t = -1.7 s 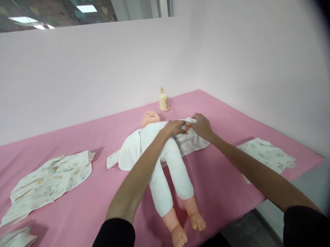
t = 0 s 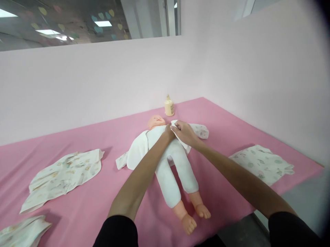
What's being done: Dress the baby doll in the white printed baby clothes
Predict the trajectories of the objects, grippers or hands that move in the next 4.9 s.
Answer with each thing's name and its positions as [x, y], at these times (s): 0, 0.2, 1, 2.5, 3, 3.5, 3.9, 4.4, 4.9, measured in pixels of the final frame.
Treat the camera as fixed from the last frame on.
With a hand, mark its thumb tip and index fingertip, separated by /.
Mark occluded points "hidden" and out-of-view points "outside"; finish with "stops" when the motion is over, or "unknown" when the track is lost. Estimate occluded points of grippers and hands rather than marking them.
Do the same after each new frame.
white printed baby shirt: [147, 143] [147, 143] [152, 150] [166, 146] stops
right hand: [172, 126]/[178, 131] [175, 127]/[180, 130] [166, 129]/[166, 127] [164, 125]/[166, 123] [162, 124]/[169, 124] [164, 126]/[167, 126] [164, 125]/[166, 126] [167, 127]/[170, 125] [164, 124]/[168, 124]

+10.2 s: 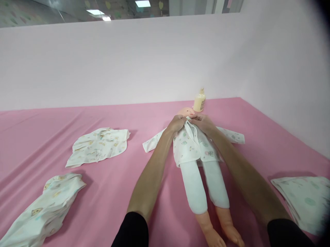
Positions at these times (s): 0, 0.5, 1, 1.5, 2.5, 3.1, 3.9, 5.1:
left hand: [188, 120]/[186, 123] [188, 119]/[185, 122] [187, 118]/[188, 120] [189, 129]/[184, 128] [185, 121]/[187, 122] [190, 122]/[190, 124] [191, 121]/[191, 121] [191, 118]/[190, 122]
right hand: [188, 121]/[188, 118] [189, 119]/[187, 118] [190, 120]/[185, 118] [193, 129]/[191, 126] [198, 125]/[197, 129] [197, 121]/[199, 124] unknown

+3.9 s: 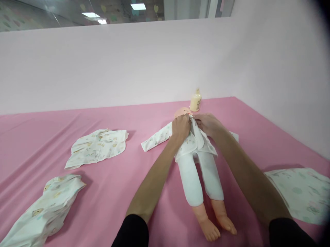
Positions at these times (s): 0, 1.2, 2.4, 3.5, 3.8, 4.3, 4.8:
left hand: [187, 120]/[187, 120] [187, 117]/[186, 121] [188, 117]/[187, 120] [196, 127]/[185, 129] [193, 125]/[184, 128] [190, 125]/[184, 129] [190, 124]/[185, 130]

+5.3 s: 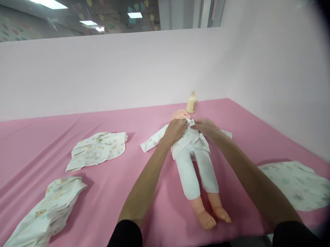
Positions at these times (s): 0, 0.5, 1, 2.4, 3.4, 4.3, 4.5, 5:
left hand: [188, 123]/[185, 129] [188, 124]/[187, 128] [187, 123]/[187, 128] [185, 121]/[186, 127] [190, 148]/[185, 142] [178, 162]/[177, 153] [171, 166]/[174, 151] [169, 160]/[172, 157]
right hand: [190, 129]/[190, 128] [190, 130]/[189, 129] [193, 121]/[193, 126] [187, 124]/[184, 120] [199, 148]/[196, 142] [213, 150]/[210, 148] [211, 155]/[206, 147] [210, 160]/[203, 147]

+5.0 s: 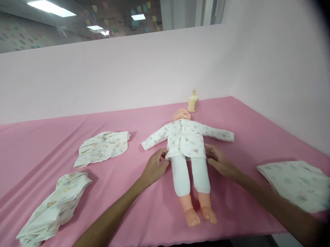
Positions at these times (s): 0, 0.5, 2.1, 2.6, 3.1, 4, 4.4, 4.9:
baby doll: [186, 145] [184, 152] stops
white printed baby pants: [296, 183] [296, 183] [291, 158] [242, 135] [231, 141] [211, 153] [215, 158] [189, 161]
left hand: [167, 158]/[170, 156] [168, 150]/[167, 150] [251, 208]/[243, 168] [208, 138]/[207, 129] unknown
right hand: [207, 159]/[201, 145] [209, 151]/[206, 147] [325, 125]/outside unknown

